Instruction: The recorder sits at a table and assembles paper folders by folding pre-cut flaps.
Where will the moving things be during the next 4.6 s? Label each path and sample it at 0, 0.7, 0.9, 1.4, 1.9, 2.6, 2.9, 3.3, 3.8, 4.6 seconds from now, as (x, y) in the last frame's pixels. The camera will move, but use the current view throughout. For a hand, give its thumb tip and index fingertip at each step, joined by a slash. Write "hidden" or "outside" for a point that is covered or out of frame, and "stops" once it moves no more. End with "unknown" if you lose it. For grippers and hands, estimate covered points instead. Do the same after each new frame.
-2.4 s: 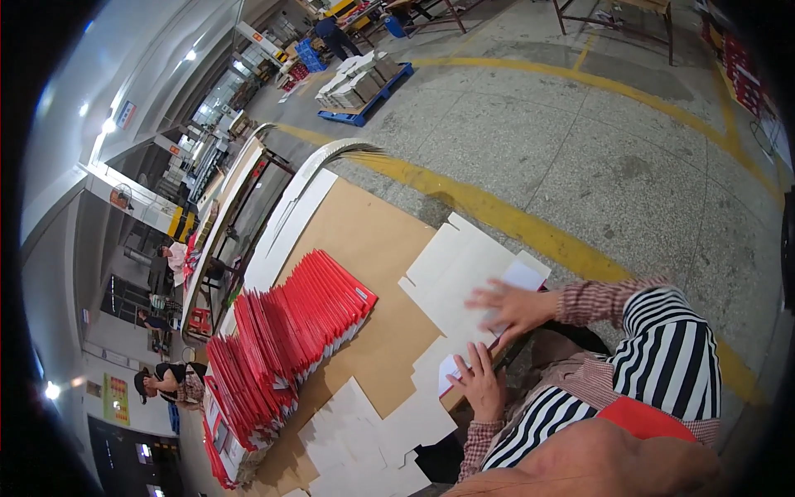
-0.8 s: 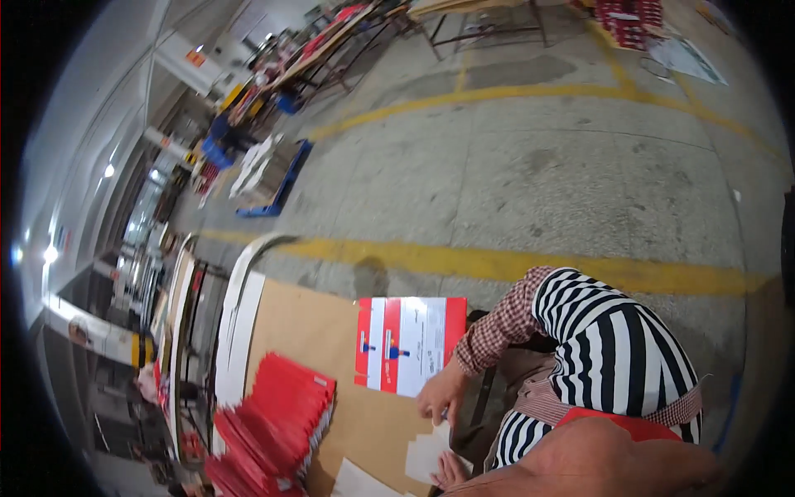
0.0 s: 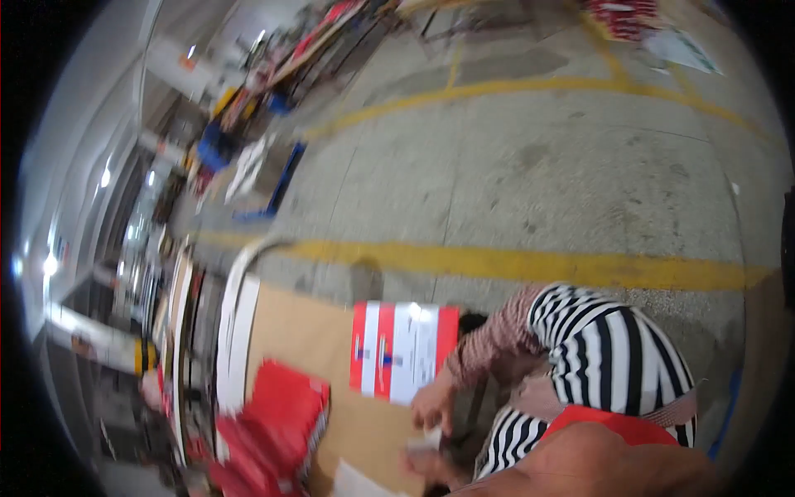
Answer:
red and white printed paper folder: (402, 354) (407, 354) (404, 353) (407, 347) (368, 348) (311, 363) (300, 374) stops
red and white printed paper folder: (358, 483) (358, 483) (358, 483) (358, 483) (358, 483) outside (359, 493) (409, 377) (412, 378) (415, 338)
left hand: (452, 394)/(410, 387) (461, 401)/(411, 399) (464, 399)/(413, 399) (448, 395)/(416, 391) (443, 392)/(408, 399) outside (426, 489)/(415, 480) (463, 411)/(448, 401) (463, 423)/(443, 415) (503, 360)/(447, 355)
right hand: (454, 433)/(440, 423) (466, 388)/(427, 384) (467, 390)/(426, 381) (455, 365)/(431, 361) (443, 359)/(422, 340) (311, 365)/(308, 361) (407, 414)/(373, 420) (475, 310)/(466, 309) (473, 379)/(448, 374) (456, 293)/(445, 277)

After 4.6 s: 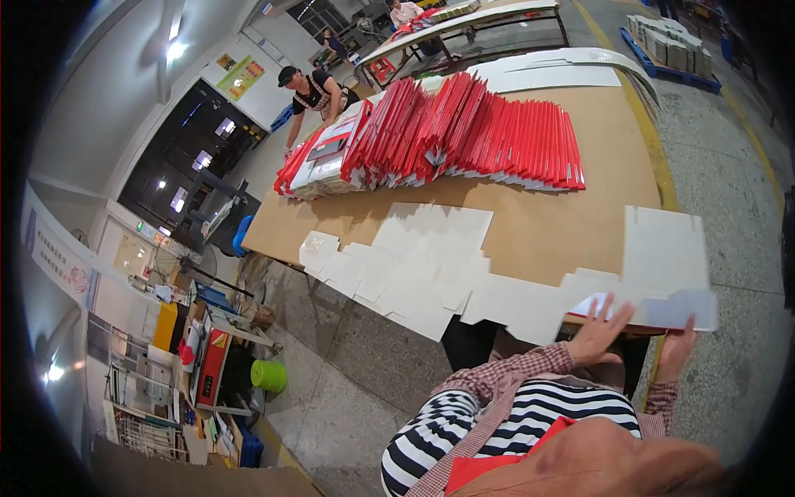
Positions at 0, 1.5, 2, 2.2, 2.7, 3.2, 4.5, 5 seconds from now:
red and white printed paper folder: (652, 273) (609, 272) (617, 270) (619, 265) (609, 263) (626, 228) (579, 149) (579, 149)
red and white printed paper folder: (416, 261) (416, 261) (416, 261) (416, 261) (416, 261) (416, 261) (450, 247) (618, 282)
left hand: (616, 361)/(629, 306) (495, 320)/(478, 313) (568, 331)/(560, 274) (570, 326)/(561, 271) (565, 306)/(570, 278) (586, 314)/(579, 280) (462, 298)/(472, 283) (585, 339)/(598, 322)
right hand: (680, 308)/(689, 293) (562, 348)/(556, 313) (588, 329)/(580, 297) (588, 323)/(586, 290) (637, 302)/(645, 281) (641, 307)/(651, 278) (600, 262)/(591, 227) (672, 333)/(677, 324)

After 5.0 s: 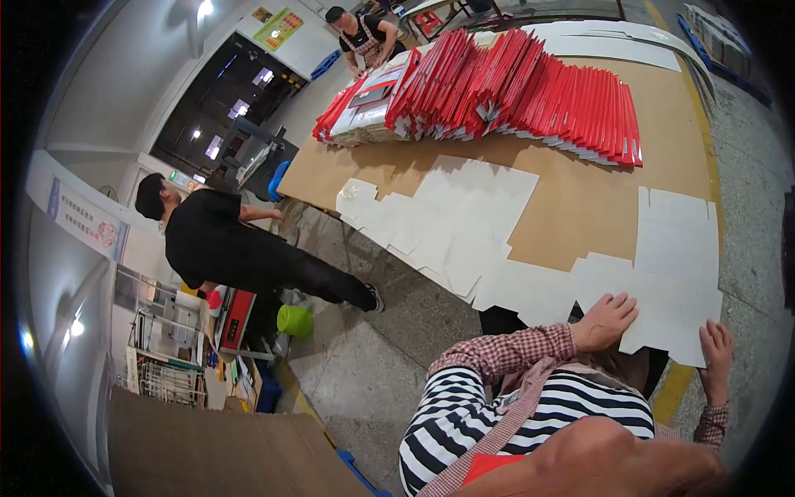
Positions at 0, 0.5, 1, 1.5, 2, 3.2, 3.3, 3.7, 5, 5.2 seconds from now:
red and white printed paper folder: (661, 276) (666, 259) (666, 263) (669, 263) (717, 283) (664, 251) (661, 249) (656, 266) (657, 258) (659, 256)
left hand: (619, 328)/(634, 313) (636, 298)/(643, 282) (609, 289)/(608, 269) (631, 345)/(647, 295) (637, 379)/(672, 319) (558, 279)/(556, 273) (562, 291)/(567, 278) (550, 314)/(559, 294) (599, 319)/(606, 258) (601, 315)/(603, 249)
right hand: (700, 343)/(707, 335) (700, 304)/(713, 279) (654, 325)/(658, 296) (654, 322)/(659, 295) (707, 323)/(720, 304) (602, 294)/(604, 267) (596, 297)/(598, 266) (596, 330)/(595, 300) (609, 329)/(604, 295) (630, 308)/(627, 271)

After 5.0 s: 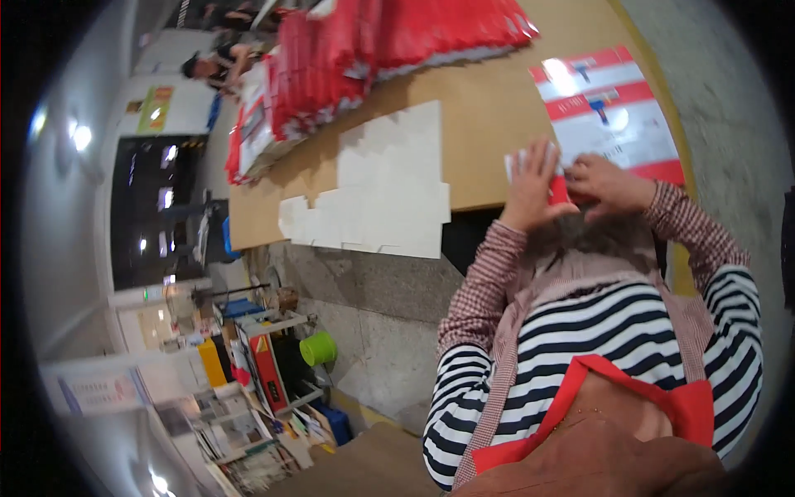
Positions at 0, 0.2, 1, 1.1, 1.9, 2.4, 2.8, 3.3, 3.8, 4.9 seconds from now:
red and white printed paper folder: (606, 124) (608, 121) (608, 118) (613, 118) (567, 1) (524, 4) stops
red and white printed paper folder: (388, 186) (388, 186) (388, 186) (388, 186) (388, 186) (388, 186) (388, 180) (467, 147) (638, 134) (621, 114)
left hand: (577, 211)/(553, 147) (576, 208)/(545, 140) (563, 175)/(557, 144) (564, 174)/(558, 143) (533, 166)/(499, 143) (451, 235)/(427, 225) (444, 244)/(431, 221) (490, 209)/(498, 192) (596, 206)/(607, 182) (610, 168)/(606, 157)
right hand: (592, 215)/(570, 185) (603, 185)/(581, 150) (644, 169)/(645, 143) (667, 163)/(671, 140) (581, 17)/outside (578, 64)/(576, 64) (594, 78)/(590, 78) (596, 157)/(583, 118) (693, 201)/(691, 189) (669, 152)/(678, 110)

